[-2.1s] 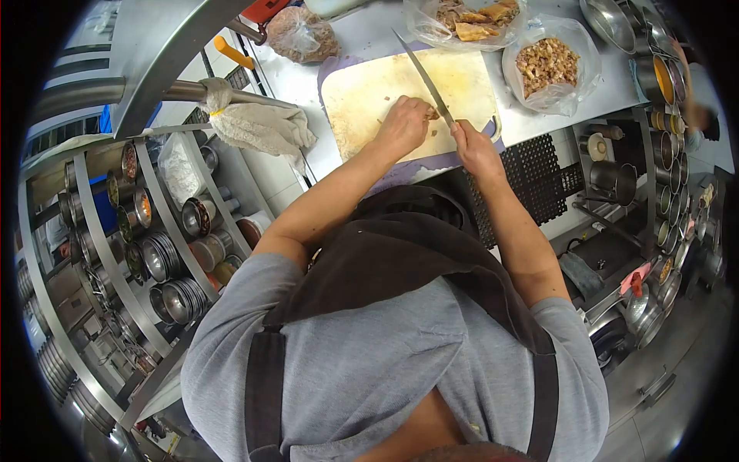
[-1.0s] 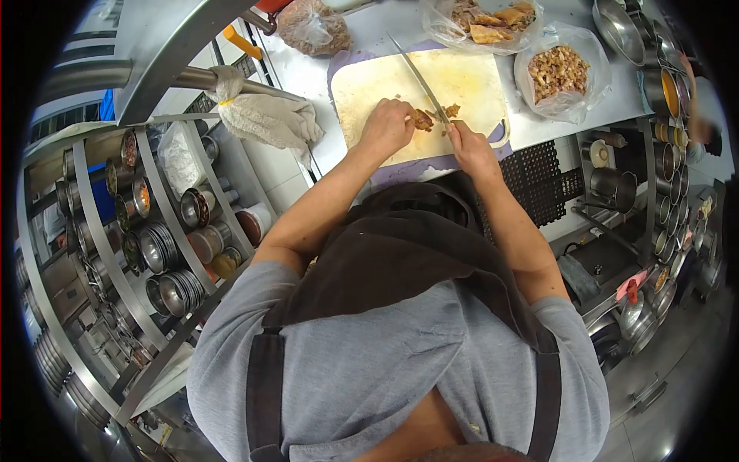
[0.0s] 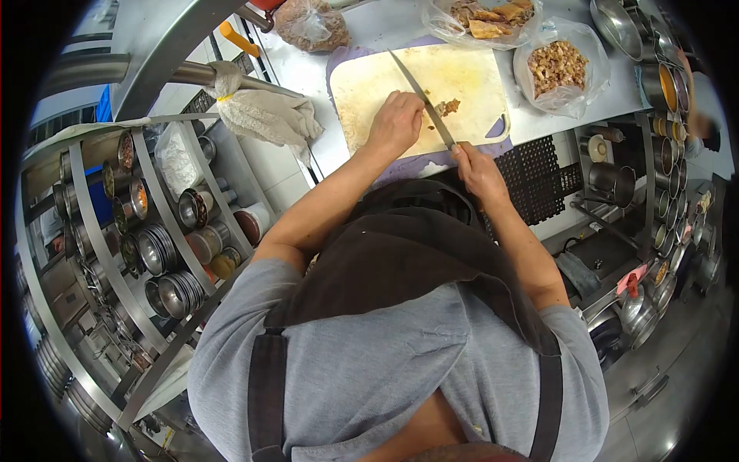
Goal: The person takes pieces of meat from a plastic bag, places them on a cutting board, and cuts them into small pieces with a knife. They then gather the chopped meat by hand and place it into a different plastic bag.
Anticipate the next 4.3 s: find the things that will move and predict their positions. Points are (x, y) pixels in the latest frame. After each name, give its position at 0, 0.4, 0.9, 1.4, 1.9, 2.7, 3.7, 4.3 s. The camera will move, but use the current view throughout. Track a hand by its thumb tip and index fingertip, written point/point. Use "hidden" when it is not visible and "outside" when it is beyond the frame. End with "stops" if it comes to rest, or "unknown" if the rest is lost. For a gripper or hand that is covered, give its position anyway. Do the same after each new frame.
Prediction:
long knife with yellow handle: (432, 113) (440, 112) (426, 109) (425, 103) (417, 94) (453, 116) (439, 112) (436, 103)
right hand: (456, 146)/(457, 148) (461, 142)/(463, 142) (447, 133)/(450, 135) (448, 127)/(451, 129) (434, 117)/(437, 120) (468, 149)/(469, 148) (456, 140)/(459, 146) (452, 131)/(454, 137)

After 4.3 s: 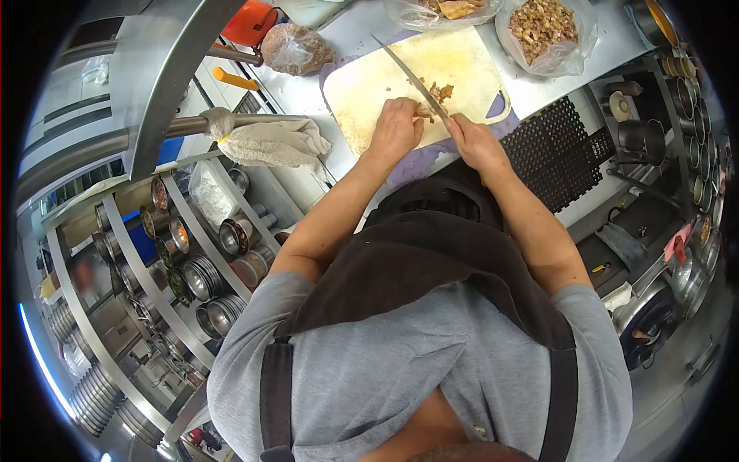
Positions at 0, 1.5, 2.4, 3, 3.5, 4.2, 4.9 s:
long knife with yellow handle: (426, 95) (420, 92) (497, 112) (507, 139) (495, 126) (457, 128) (478, 128)
handful of chopped meat: (440, 92) (440, 92) (440, 92) (440, 92) (440, 92) (419, 111) (430, 110)
left hand: (420, 115)/(417, 107) (413, 109)/(411, 107) (422, 79)/(420, 76) (408, 83)/(403, 68) (363, 53)/(361, 48) (393, 100)/(395, 89) (436, 91)/(431, 75)
right hand: (448, 119)/(454, 124) (440, 113)/(446, 114) (495, 144)/(498, 143) (510, 178)/(519, 170) (507, 171)/(517, 160) (475, 168)/(483, 153) (488, 166)/(494, 141)

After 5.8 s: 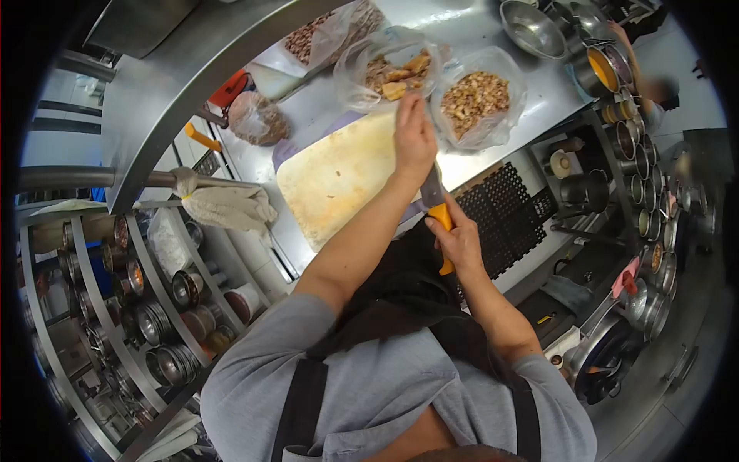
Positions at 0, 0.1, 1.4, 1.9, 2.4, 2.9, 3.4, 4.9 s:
long knife with yellow handle: (432, 188) (473, 165) (446, 183) (446, 184) (448, 185) (442, 185) (418, 170) (395, 177)
long flat strips of meat: hidden hidden hidden hidden (386, 70) (351, 167) (357, 164) (366, 174)
left hand: (425, 114)/(423, 97) (477, 86)/(477, 73) (373, 71)/(374, 62) (400, 42)/(379, 43) (385, 62)/(375, 68) (339, 158)/(336, 150) (344, 156)/(344, 150) (350, 166)/(348, 158)
right hand: (430, 219)/(440, 190) (466, 199)/(477, 171) (483, 212)/(477, 192) (482, 214)/(477, 195) (486, 213)/(480, 193) (480, 213)/(475, 194) (449, 201)/(447, 183) (423, 201)/(425, 199)

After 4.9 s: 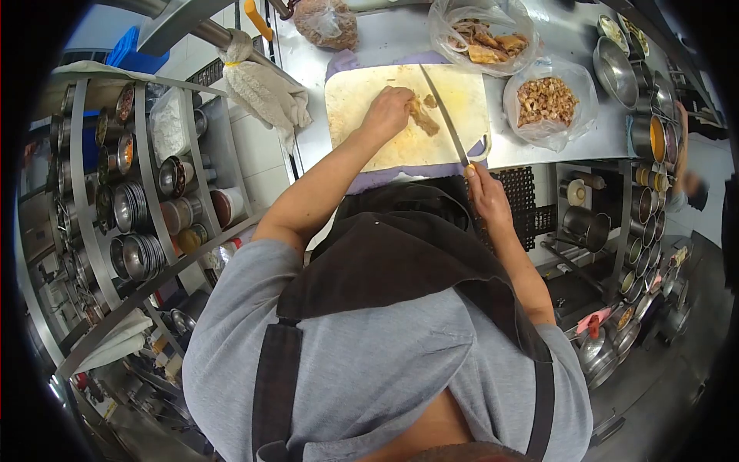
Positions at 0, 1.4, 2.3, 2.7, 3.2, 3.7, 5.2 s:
long knife with yellow handle: (453, 133) (432, 122) (424, 117) (420, 111) (460, 129) (465, 131) (442, 111)
long flat strips of meat: (423, 118) (421, 118) (421, 119) (422, 115) (438, 120) (440, 115) (430, 119)
left hand: (410, 103)/(411, 95) (408, 107)/(408, 100) (405, 106)/(405, 103) (404, 106)/(405, 103) (430, 113)/(433, 108) (430, 114)/(437, 103) (429, 123)/(427, 114)
right hand: (472, 167)/(471, 166) (453, 147)/(453, 146) (447, 143)/(449, 143) (439, 136)/(441, 132) (474, 160)/(476, 157) (476, 168)/(479, 165) (458, 139)/(458, 141)

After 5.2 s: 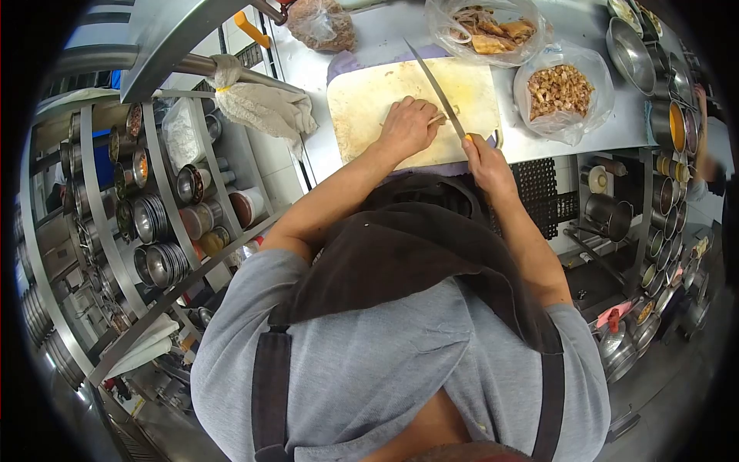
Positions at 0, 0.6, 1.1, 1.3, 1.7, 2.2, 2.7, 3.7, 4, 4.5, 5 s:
long knife with yellow handle: (448, 109) (443, 108) (437, 104) (439, 112) (425, 97) (433, 119) (426, 102) (419, 112) (417, 108) (427, 121) (417, 113)
left hand: (436, 122)/(433, 113) (428, 122)/(427, 110) (429, 122)/(427, 112) (426, 121)/(423, 112) (426, 121)/(424, 112) (420, 120)/(419, 114) (421, 123)/(417, 115) (414, 126)/(413, 116) (415, 127)/(413, 116) (409, 127)/(408, 116) (407, 126)/(404, 118)
right hand: (465, 138)/(467, 139) (462, 137)/(464, 137) (452, 129)/(455, 127) (458, 141)/(459, 139) (441, 122)/(445, 119) (454, 147)/(458, 149) (442, 127)/(446, 124) (436, 135)/(441, 135) (433, 133)/(439, 133) (448, 148)/(452, 148) (434, 137)/(439, 137)

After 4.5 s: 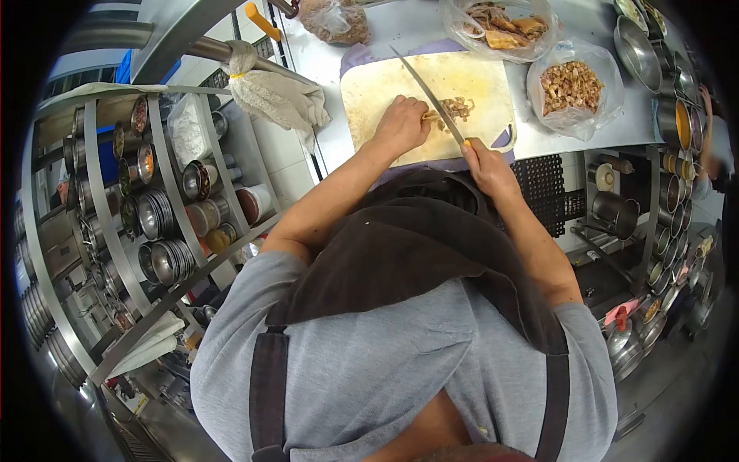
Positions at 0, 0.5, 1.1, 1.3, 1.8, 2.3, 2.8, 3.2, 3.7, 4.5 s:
long knife with yellow handle: (443, 114) (434, 106) (423, 100) (426, 102) (415, 99) (417, 110) (435, 96) (426, 130) (455, 124) (453, 115)
left hand: (425, 120)/(423, 110) (423, 120)/(419, 111) (418, 118)/(416, 109) (414, 118)/(411, 108) (413, 111)/(412, 108) (408, 114)/(408, 110) (404, 117)/(404, 108) (432, 59)/(428, 47) (483, 16)/(482, 13) (474, 23)/(471, 16)
right hand: (464, 141)/(468, 141) (451, 130)/(455, 131) (440, 124)/(445, 123) (445, 126)/(450, 123) (435, 122)/(441, 121) (436, 127)/(440, 127) (458, 129)/(460, 127) (449, 149)/(449, 148) (471, 147)/(471, 147) (473, 145)/(475, 144)

